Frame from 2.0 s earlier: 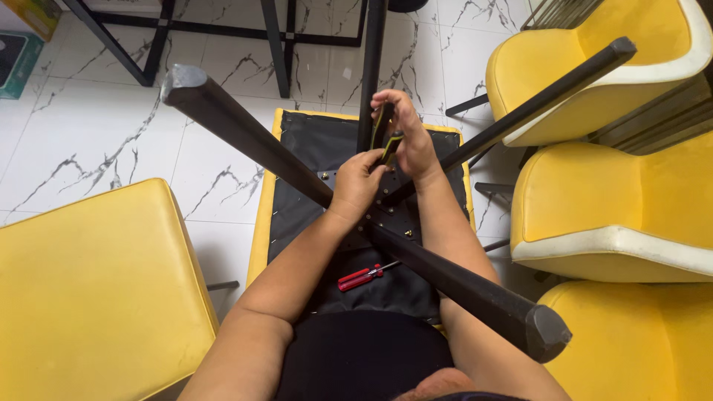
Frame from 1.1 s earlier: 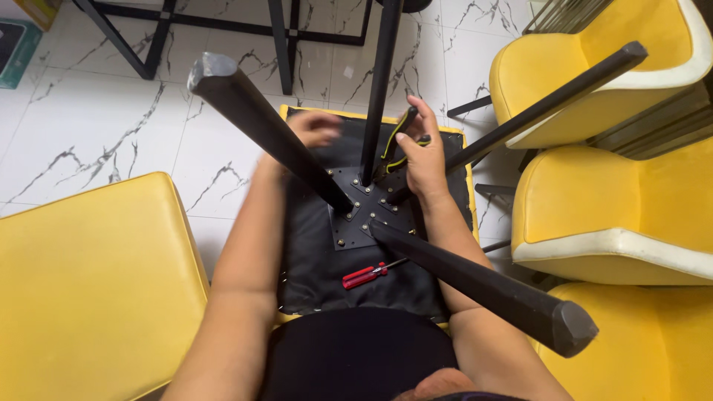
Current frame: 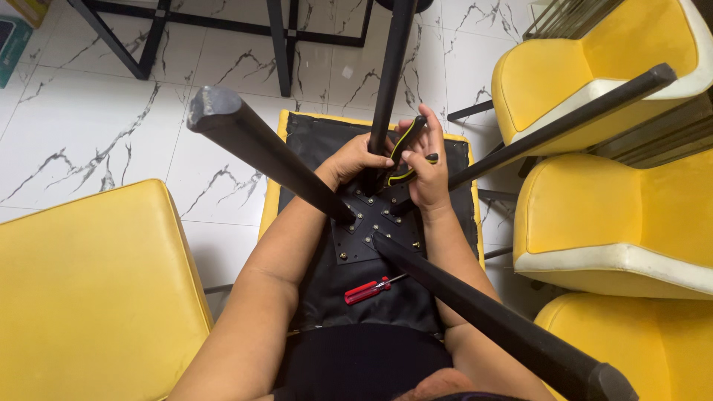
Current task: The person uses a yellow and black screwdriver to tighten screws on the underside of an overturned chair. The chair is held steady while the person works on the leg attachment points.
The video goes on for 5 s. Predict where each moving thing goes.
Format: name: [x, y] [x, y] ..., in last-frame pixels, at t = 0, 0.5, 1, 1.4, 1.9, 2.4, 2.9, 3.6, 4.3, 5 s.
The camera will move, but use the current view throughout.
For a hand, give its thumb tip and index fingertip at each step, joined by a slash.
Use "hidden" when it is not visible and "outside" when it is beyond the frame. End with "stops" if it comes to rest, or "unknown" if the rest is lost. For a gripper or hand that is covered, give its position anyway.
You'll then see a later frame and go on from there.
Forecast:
yellow and black pliers: [402, 159] [401, 158] [401, 154] [401, 157] [397, 162] [392, 156] stops
right hand: [408, 156]/[424, 108] [409, 160]/[412, 104] [409, 154]/[417, 102] [408, 157]/[415, 105] [404, 154]/[411, 116] [398, 150]/[398, 109] [391, 141]/[391, 100] [398, 147]/[396, 106] [394, 140]/[395, 101] [396, 147]/[396, 108]

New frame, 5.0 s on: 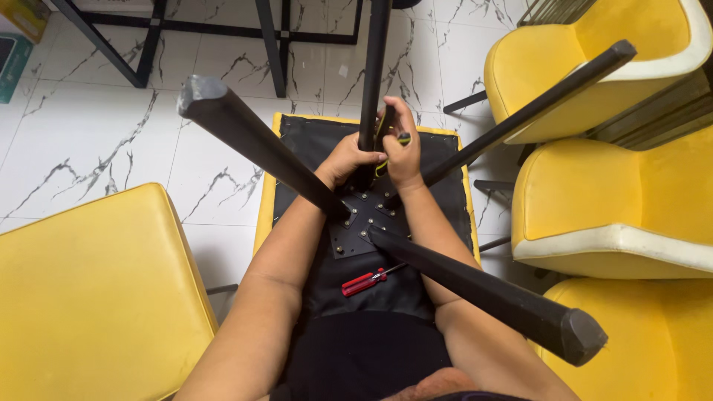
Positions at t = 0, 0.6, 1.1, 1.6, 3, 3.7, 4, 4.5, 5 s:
right hand: [388, 139]/[387, 100] [385, 135]/[384, 95] [387, 144]/[393, 105] [389, 151]/[398, 115] [385, 150]/[393, 113] [388, 146]/[396, 108] [390, 148]/[394, 109] [385, 148]/[388, 106] [385, 154]/[392, 116]

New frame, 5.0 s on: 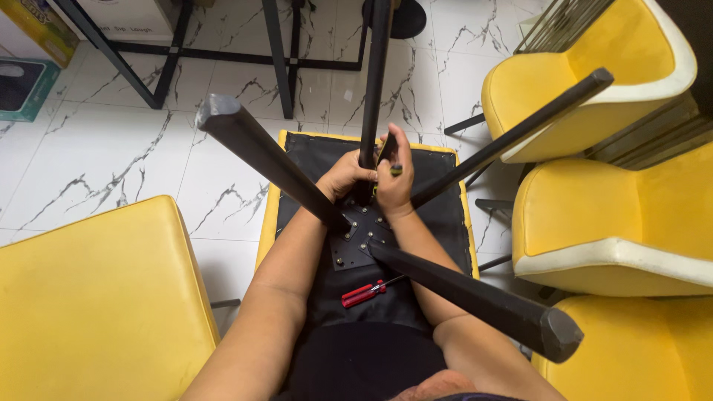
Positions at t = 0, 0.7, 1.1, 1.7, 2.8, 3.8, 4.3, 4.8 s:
left hand: [380, 177]/[381, 163] [379, 179]/[388, 157] [379, 179]/[389, 152] [381, 177]/[385, 158] [378, 174]/[384, 146] [382, 174]/[385, 155] [379, 176]/[384, 155] [379, 174]/[385, 147]

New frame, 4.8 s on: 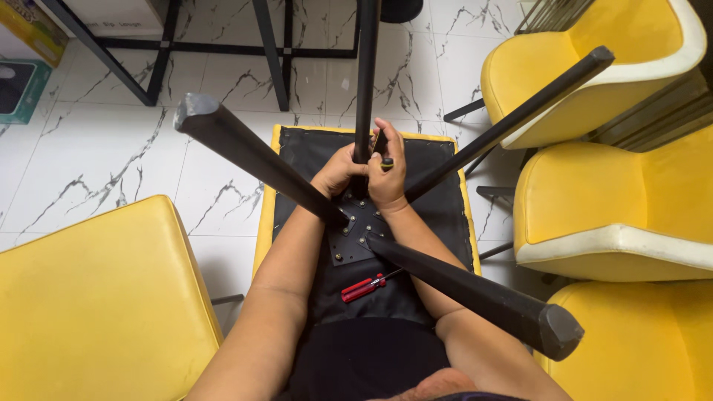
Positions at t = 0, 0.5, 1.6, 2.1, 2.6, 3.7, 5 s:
right hand: [377, 158]/[379, 122] [378, 156]/[376, 121] [380, 159]/[367, 126] [379, 159]/[372, 125] [378, 164]/[367, 136] [379, 165]/[366, 135] [382, 162]/[377, 150]

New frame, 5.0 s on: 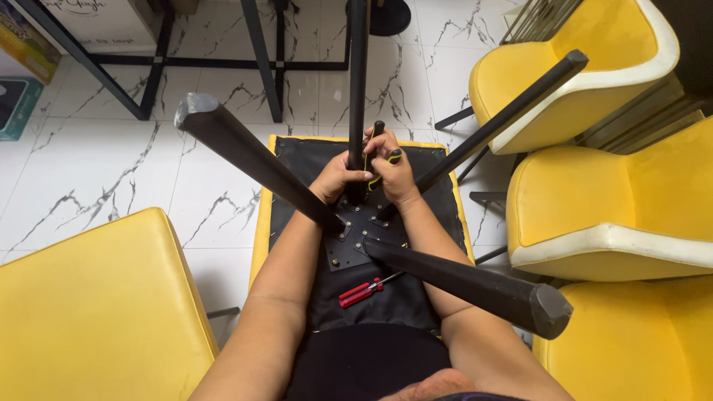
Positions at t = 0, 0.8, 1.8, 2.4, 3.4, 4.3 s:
yellow and black pliers: [377, 160] [376, 160] [374, 169] [392, 186] stops
left hand: [369, 177]/[370, 159] [367, 178]/[371, 159] [358, 163]/[362, 146] [287, 191]/[249, 157] [389, 210]/[378, 160] [394, 207]/[387, 163]
right hand: [375, 164]/[370, 153] [370, 158]/[368, 155] [371, 173]/[361, 139] [398, 194]/[379, 151] [394, 187]/[381, 151] [386, 178]/[384, 150]

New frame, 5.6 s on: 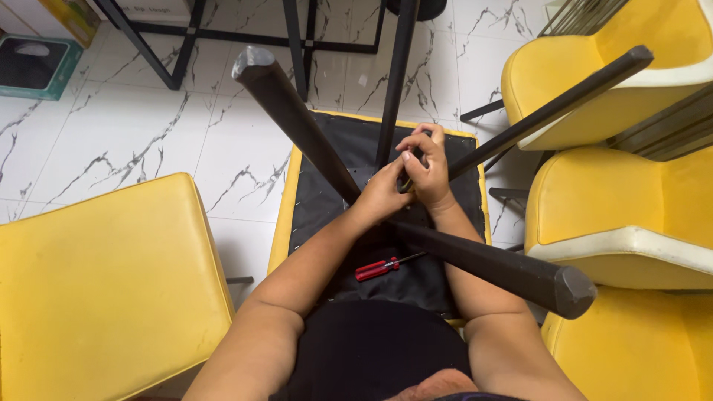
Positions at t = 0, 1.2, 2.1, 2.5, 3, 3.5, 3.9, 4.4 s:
left hand: [418, 193]/[415, 154] [410, 184]/[410, 161] [413, 166]/[413, 139] [410, 170]/[410, 146] [406, 169]/[397, 143] [421, 179]/[426, 146] [412, 177]/[416, 155] [410, 177]/[411, 156]
right hand: [406, 157]/[402, 150] [389, 155]/[401, 147] [411, 161]/[403, 130] [408, 163]/[394, 138] [406, 163]/[392, 147] [426, 183]/[431, 143] [423, 165]/[401, 131] [419, 167]/[401, 138]

